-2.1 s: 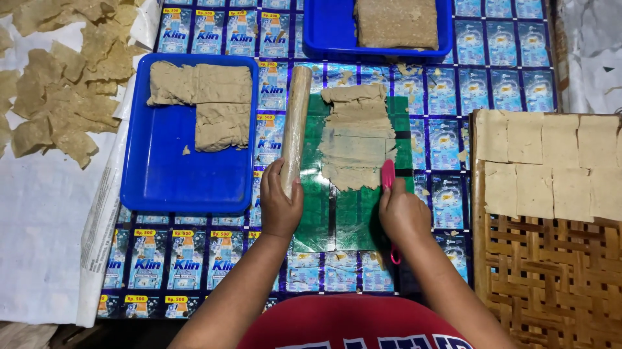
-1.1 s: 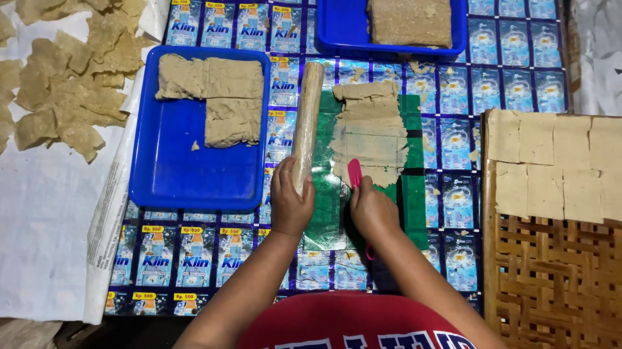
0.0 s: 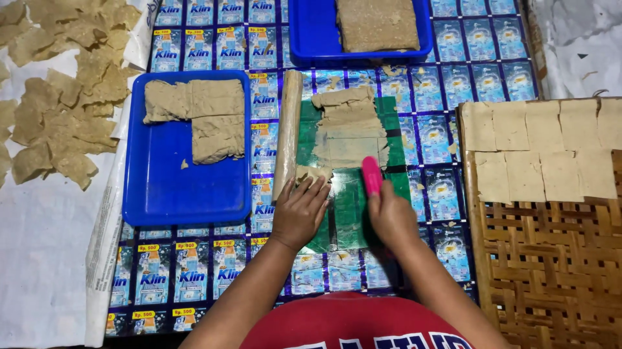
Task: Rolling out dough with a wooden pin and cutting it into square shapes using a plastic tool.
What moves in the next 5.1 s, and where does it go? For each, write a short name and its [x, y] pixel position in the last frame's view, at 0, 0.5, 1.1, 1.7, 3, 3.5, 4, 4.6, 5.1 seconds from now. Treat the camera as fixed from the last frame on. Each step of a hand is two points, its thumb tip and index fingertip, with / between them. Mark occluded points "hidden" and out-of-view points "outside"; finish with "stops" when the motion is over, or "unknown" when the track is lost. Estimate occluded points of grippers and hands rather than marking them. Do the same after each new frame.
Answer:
pink plastic spatula: [377, 199] [387, 177] [421, 182] [399, 167] [402, 183] stops
thin rectangular dough piece: [350, 149] [350, 149] [350, 149] [361, 149] [350, 162] [444, 213] [611, 261] outside outside
ragged dough scrap: [313, 174] [313, 174] [309, 175] [295, 169] stops
left hand: [325, 202]/[328, 183] [321, 199]/[326, 184] [325, 200]/[316, 175] [369, 167]/[357, 139] [333, 158]/[340, 151] [427, 215]/[443, 209] [492, 213]/[506, 209] outside outside
right hand: [371, 195]/[379, 191] [384, 167]/[395, 166] [413, 178]/[409, 164] [390, 165]/[382, 156] [373, 159]/[364, 157] [465, 205]/[461, 197] outside/[617, 256] outside outside

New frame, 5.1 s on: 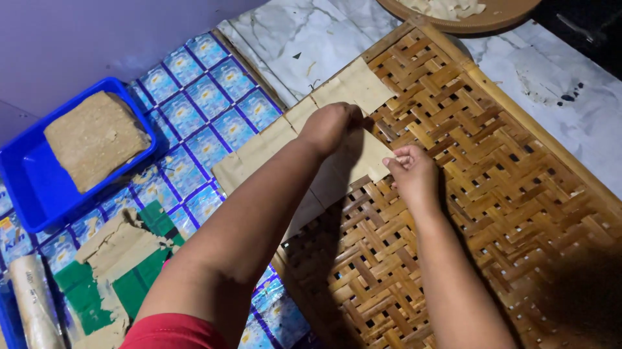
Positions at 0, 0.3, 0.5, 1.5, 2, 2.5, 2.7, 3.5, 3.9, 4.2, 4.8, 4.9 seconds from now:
pink plastic spatula: [212, 292] [212, 292] [212, 292] [219, 288] [208, 263] [167, 259] [154, 280] [77, 341] [100, 303] [30, 299] stops
beige dough sheet: [117, 246] [117, 246] [117, 246] [117, 246] [117, 246] [117, 246] [117, 246] [117, 246] [117, 246] [117, 246] [130, 245] [128, 248]
thin rectangular dough piece: [370, 155] [373, 144] [373, 142] [392, 159] [392, 159] [392, 159] [392, 159] hidden hidden hidden hidden hidden
ragged dough scrap: [103, 336] [103, 336] [103, 336] [103, 336] [160, 311] [154, 322] [154, 309] [149, 296] [147, 275] [127, 261] hidden hidden
left hand: [355, 129]/[360, 123] [366, 115]/[368, 113] [366, 111]/[365, 109] [167, 346]/[156, 325] outside/[112, 343] outside outside/[93, 348] [124, 328]/[67, 319] [106, 299]/[97, 292] [77, 286]/[70, 278] [109, 273]/[104, 269] [102, 276]/[97, 269]
right hand: [385, 160]/[392, 156] [389, 152]/[396, 147] [391, 150]/[398, 146] [228, 299]/[224, 282] [209, 269]/[220, 262] [185, 253]/[192, 240] [179, 272]/[187, 263] [155, 306]/[158, 295] [194, 252]/[205, 249] [166, 255]/[160, 242] [115, 249]/[121, 240] [107, 241]/[101, 228]

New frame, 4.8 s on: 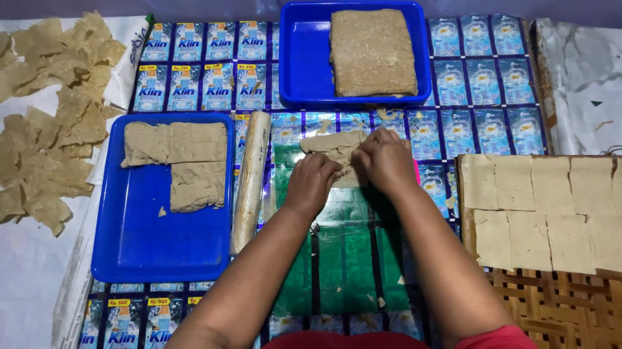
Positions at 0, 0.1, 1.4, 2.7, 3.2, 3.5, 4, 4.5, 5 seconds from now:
wooden rolling pin: [251, 181] [251, 181] [251, 181] [251, 181] [251, 181] [257, 164] [298, 216] [344, 166] [341, 176]
beige dough sheet: [340, 157] [340, 159] [347, 173] [348, 170] [351, 166] [348, 173] [348, 173] [348, 173] [339, 159]
left hand: [339, 173]/[337, 168] [337, 173]/[337, 165] [344, 186]/[344, 158] [348, 194]/[344, 140] [346, 185]/[345, 148] [295, 196]/[276, 162] [282, 252]/[272, 213] [334, 176]/[320, 158] [313, 160]/[310, 158]
right hand: [354, 157]/[358, 152] [354, 147]/[354, 133] [348, 187]/[349, 159] [348, 183]/[351, 140] [353, 183]/[348, 148] [387, 212]/[401, 179] [379, 206]/[380, 191] [372, 146]/[377, 154] [365, 152]/[371, 161]

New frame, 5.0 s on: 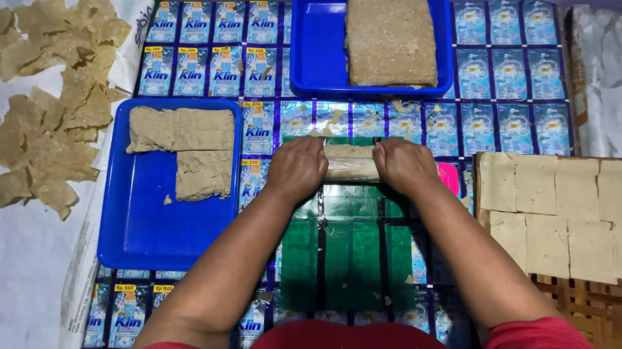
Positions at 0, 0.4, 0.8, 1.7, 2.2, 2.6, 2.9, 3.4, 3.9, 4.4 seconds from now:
wooden rolling pin: [351, 169] [347, 169] [347, 173] [346, 180] [350, 185] [347, 170] [348, 170] [347, 203] [346, 171] [345, 176]
beige dough sheet: [350, 153] [344, 151] [346, 151] [346, 163] [347, 162] [347, 163] [346, 161] [345, 175] [346, 164] [344, 165]
left hand: [322, 152]/[319, 149] [314, 150]/[310, 145] [315, 161]/[306, 133] [316, 171]/[310, 148] [310, 176]/[303, 152] [300, 145]/[290, 117] [304, 151]/[301, 123] [311, 214]/[307, 188] [311, 146]/[302, 123] [307, 156]/[303, 128]
right hand: [378, 145]/[383, 155] [377, 142]/[385, 129] [377, 155]/[388, 123] [371, 165]/[391, 135] [398, 171]/[411, 144] [392, 140]/[398, 106] [387, 143]/[392, 114] [382, 208]/[403, 174] [379, 142]/[393, 114] [375, 148]/[390, 119]

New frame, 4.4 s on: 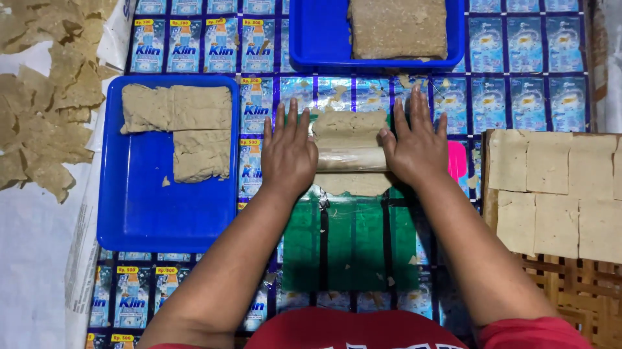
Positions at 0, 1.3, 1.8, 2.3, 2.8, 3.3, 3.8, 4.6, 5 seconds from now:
wooden rolling pin: [350, 160] [349, 151] [348, 152] [351, 189] [352, 189] [348, 149] [348, 146] [350, 197] [349, 160]
left hand: [309, 139]/[304, 109] [314, 122]/[302, 95] [311, 132]/[307, 104] [314, 197]/[314, 171] [321, 203]/[312, 172] [314, 120]/[305, 94] [307, 121]/[300, 89] [314, 218]/[307, 188] [320, 149]/[305, 121]
right hand: [383, 130]/[399, 98] [377, 115]/[391, 82] [377, 125]/[393, 92] [383, 191]/[401, 157] [380, 194]/[402, 158] [377, 116]/[387, 83] [374, 113]/[388, 80] [381, 208]/[405, 171] [376, 142]/[395, 108]

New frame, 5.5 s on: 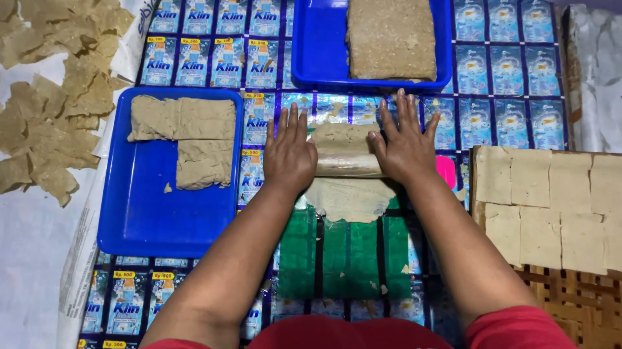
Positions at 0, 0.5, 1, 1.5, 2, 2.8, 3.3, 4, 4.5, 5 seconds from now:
wooden rolling pin: [346, 166] [346, 197] [358, 214] [276, 155] [280, 158] stops
pink plastic spatula: [446, 174] [446, 174] [448, 204] [419, 226] [384, 250] [381, 209] [356, 231] [331, 243] [331, 205] [423, 192]
left hand: [308, 142]/[301, 111] [312, 213]/[310, 184] [328, 232]/[322, 203] [292, 201]/[271, 173] [293, 206]/[288, 182] [293, 210]/[288, 186] stops
right hand: [372, 133]/[383, 100] [375, 209]/[385, 174] [441, 199]/[457, 201] [415, 218]/[430, 212] [382, 240]/[394, 236] [380, 200]/[390, 197] [357, 218]/[366, 213] [334, 229]/[343, 227] [334, 194]/[344, 190] [418, 185]/[419, 180]

